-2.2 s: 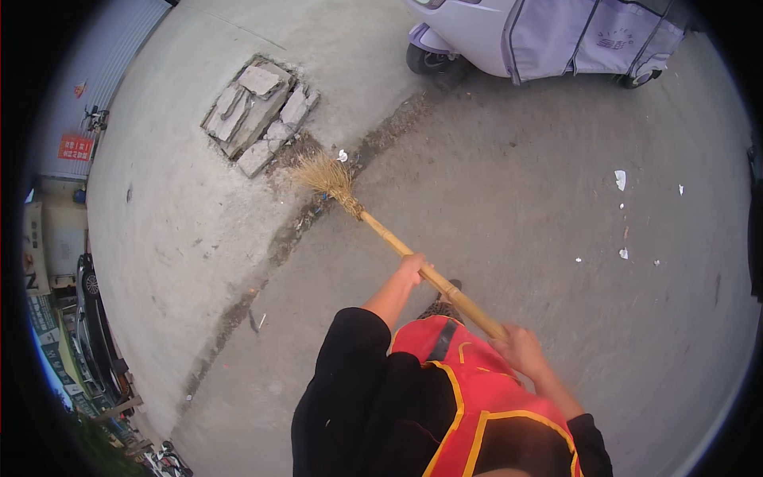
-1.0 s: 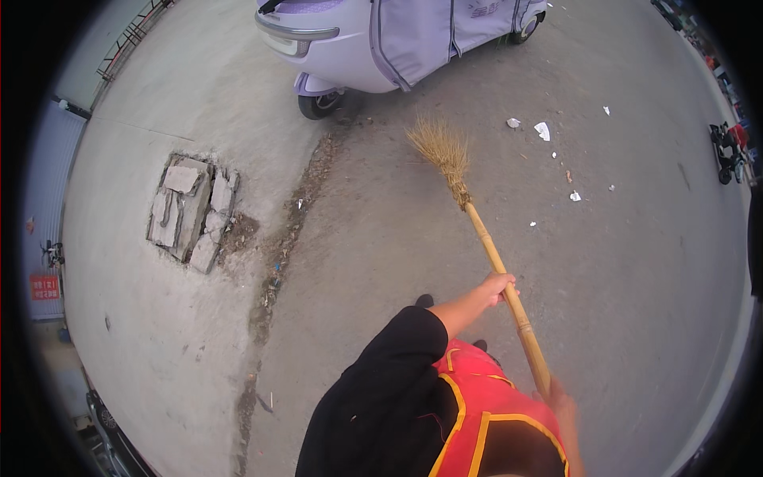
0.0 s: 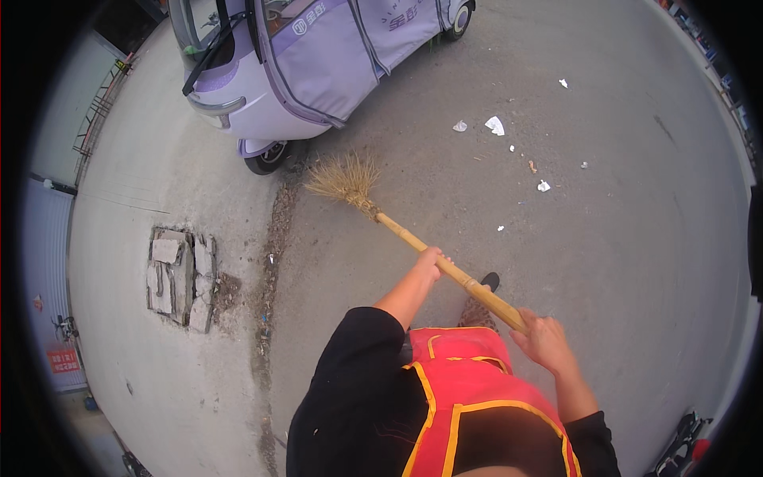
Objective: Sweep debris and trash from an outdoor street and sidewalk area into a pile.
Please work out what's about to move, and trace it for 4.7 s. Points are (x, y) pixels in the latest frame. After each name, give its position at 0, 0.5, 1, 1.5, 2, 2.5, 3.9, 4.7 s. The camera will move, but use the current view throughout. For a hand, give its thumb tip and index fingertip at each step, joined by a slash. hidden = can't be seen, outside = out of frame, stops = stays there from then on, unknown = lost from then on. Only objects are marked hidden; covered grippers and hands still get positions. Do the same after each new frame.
bamboo straw broom: (412, 241) (553, 178) (549, 165) (525, 182) (444, 209) (482, 84) (549, 118) (623, 169)
crumpled white tissue: (460, 126) (466, 119) (533, 71) stops
left hand: (441, 250)/(441, 252) (557, 207)/(555, 211) (544, 193)/(544, 198) (528, 239)/(521, 243) (418, 255)/(415, 256) (473, 117)/(470, 120) (536, 150)/(533, 154) (607, 196)/(602, 201)
right hand: (522, 333)/(528, 315) (638, 270)/(641, 265) (643, 241)/(645, 236) (511, 355)/(519, 361) (286, 215)/(295, 240) (422, 123)/(429, 131) (497, 110)/(508, 114) (601, 138)/(612, 150)

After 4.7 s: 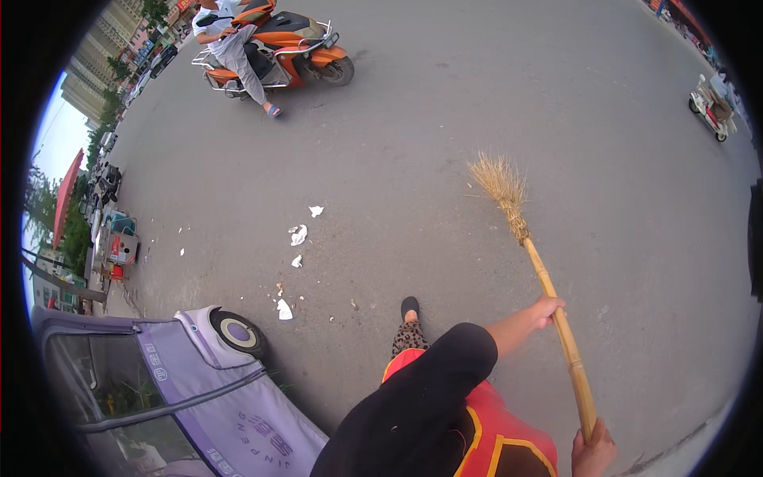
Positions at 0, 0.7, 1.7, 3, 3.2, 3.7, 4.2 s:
bamboo straw broom: (546, 284) (357, 254) (297, 225) (261, 177) (242, 171) (228, 160) (204, 163)
crumpled white tissue: (298, 235) (298, 235) (298, 235) (298, 235) (298, 235) (298, 235) (254, 241)
left hand: (560, 301)/(557, 302) (390, 263)/(392, 266) (316, 219)/(320, 218) (273, 183)/(277, 184) (255, 172)/(259, 172) (234, 157)/(237, 157) (207, 158)/(211, 158)
right hand: (585, 432)/(599, 420) (491, 300)/(491, 282) (300, 107)/(296, 106) (223, 120)/(219, 122) (218, 103)/(213, 104) (209, 94)/(205, 93) (174, 108)/(172, 109)

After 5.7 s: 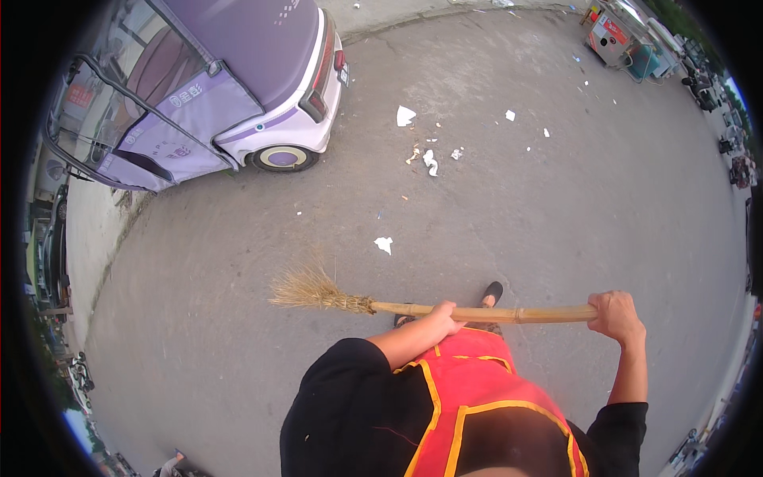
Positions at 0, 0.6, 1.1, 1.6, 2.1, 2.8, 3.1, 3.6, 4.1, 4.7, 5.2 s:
bamboo straw broom: (435, 311) (562, 181) (539, 163) (552, 87) (582, 110) (570, 77) (563, 49) (566, 50) (590, 100) (560, 73) (537, 51)
left hand: (458, 300)/(460, 305) (563, 191)/(561, 194) (532, 177)/(532, 182) (561, 103)/(560, 109) (570, 126)/(573, 131) (564, 92)/(565, 97) (558, 68)/(558, 74) (566, 69)/(564, 73) (586, 141)/(583, 144) (558, 98)/(556, 99) (529, 75)/(528, 76)
right hand: (604, 317)/(607, 311) (669, 258)/(675, 255) (645, 164)/(649, 157) (657, 122)/(658, 115) (646, 89)/(646, 83) (643, 83)/(644, 77) (630, 52)/(632, 48) (642, 82)/(644, 82) (622, 70)/(633, 80) (578, 98)/(587, 101) (543, 50)/(551, 54)

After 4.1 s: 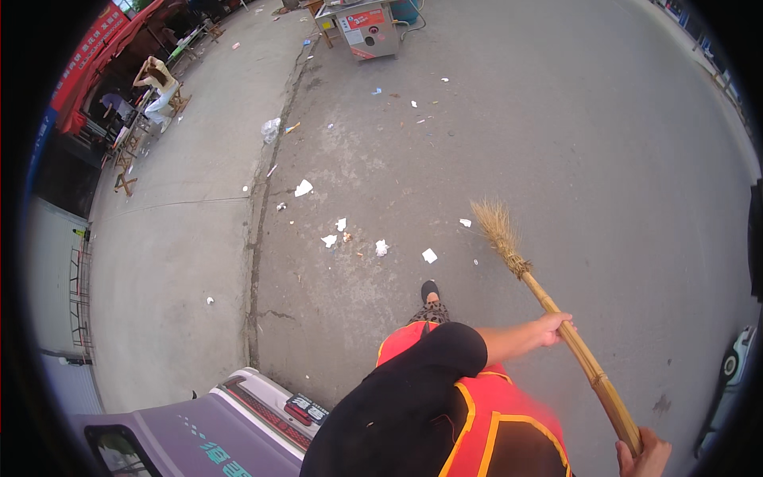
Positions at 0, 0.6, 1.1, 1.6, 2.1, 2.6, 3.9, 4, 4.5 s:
bamboo straw broom: (554, 314) (471, 271) (409, 251) (486, 327) (405, 348) (466, 297) (462, 131) (457, 130) (480, 96)
left hand: (565, 315)/(564, 318) (491, 284)/(491, 286) (426, 265)/(425, 267) (507, 356)/(507, 359) (422, 353)/(421, 354) (484, 322)/(483, 323) (483, 163)/(482, 166) (477, 163)/(476, 166) (507, 122)/(507, 125)
right hand: (625, 441)/(639, 428) (569, 398)/(579, 391) (474, 357)/(484, 348) outside (476, 466)/(483, 466) (474, 462)/(490, 452) (510, 171)/(518, 160) (510, 162)/(516, 152) (554, 130)/(548, 115)

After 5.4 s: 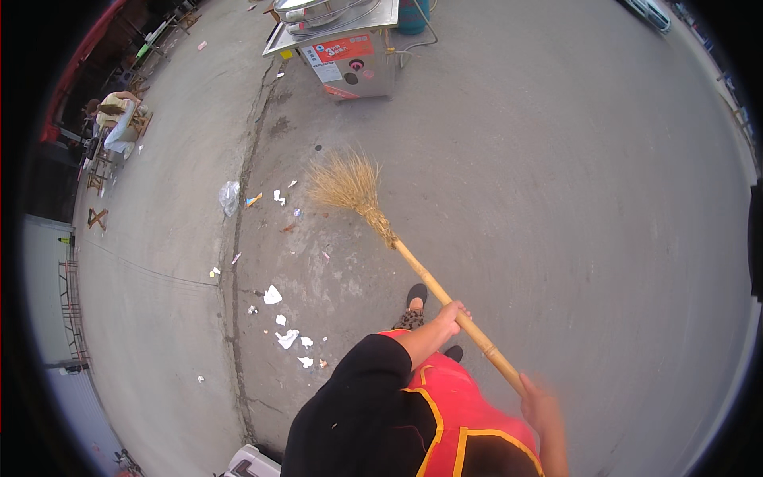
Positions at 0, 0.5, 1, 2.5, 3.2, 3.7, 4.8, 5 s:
bamboo straw broom: (424, 275) (406, 241) (390, 258) (300, 269) (304, 374) (269, 296) (196, 394) (198, 370)
left hand: (463, 305)/(462, 305) (431, 253)/(431, 256) (456, 269)/(456, 271) (332, 231)/(337, 231) (315, 352)/(319, 350) (296, 267)/(299, 268) (209, 384)/(211, 383) (214, 358)/(216, 357)
right hand: (525, 404)/(525, 378) (478, 350)/(480, 317) (537, 335)/(527, 312) (391, 209)/(355, 219) (327, 310)/(317, 301) (326, 287)/(316, 271) (200, 384)/(197, 377) (201, 369)/(198, 359)

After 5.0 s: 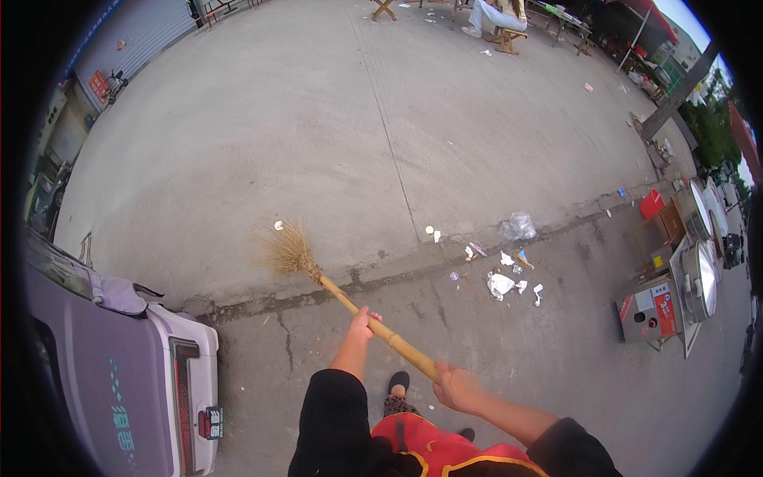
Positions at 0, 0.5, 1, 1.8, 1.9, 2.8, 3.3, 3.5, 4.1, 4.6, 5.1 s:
bamboo straw broom: (355, 311) (520, 349) (543, 383) (573, 354) (601, 335) (606, 410) (639, 340) (638, 357) (657, 334) (613, 365) (632, 329)
clear plastic bag: (517, 227) (517, 227) (582, 261) (532, 239) stops
left hand: (366, 307)/(368, 310) (530, 382)/(526, 383) (543, 391)/(539, 391) (559, 352)/(559, 355) (591, 339)/(590, 341) (584, 402)/(585, 402) (645, 336)/(644, 337) (646, 348)/(645, 349) (660, 331)/(659, 332) (588, 360)/(588, 361) (637, 350)/(632, 353)
right hand: (439, 387)/(445, 371) outside/(539, 472) (582, 474)/(587, 464) (643, 384)/(646, 372) (659, 378)/(663, 366) (664, 377)/(664, 370) (696, 362)/(697, 350) (701, 355)/(702, 345) (704, 363)/(706, 352) (670, 361)/(671, 351) (677, 396)/(681, 391)

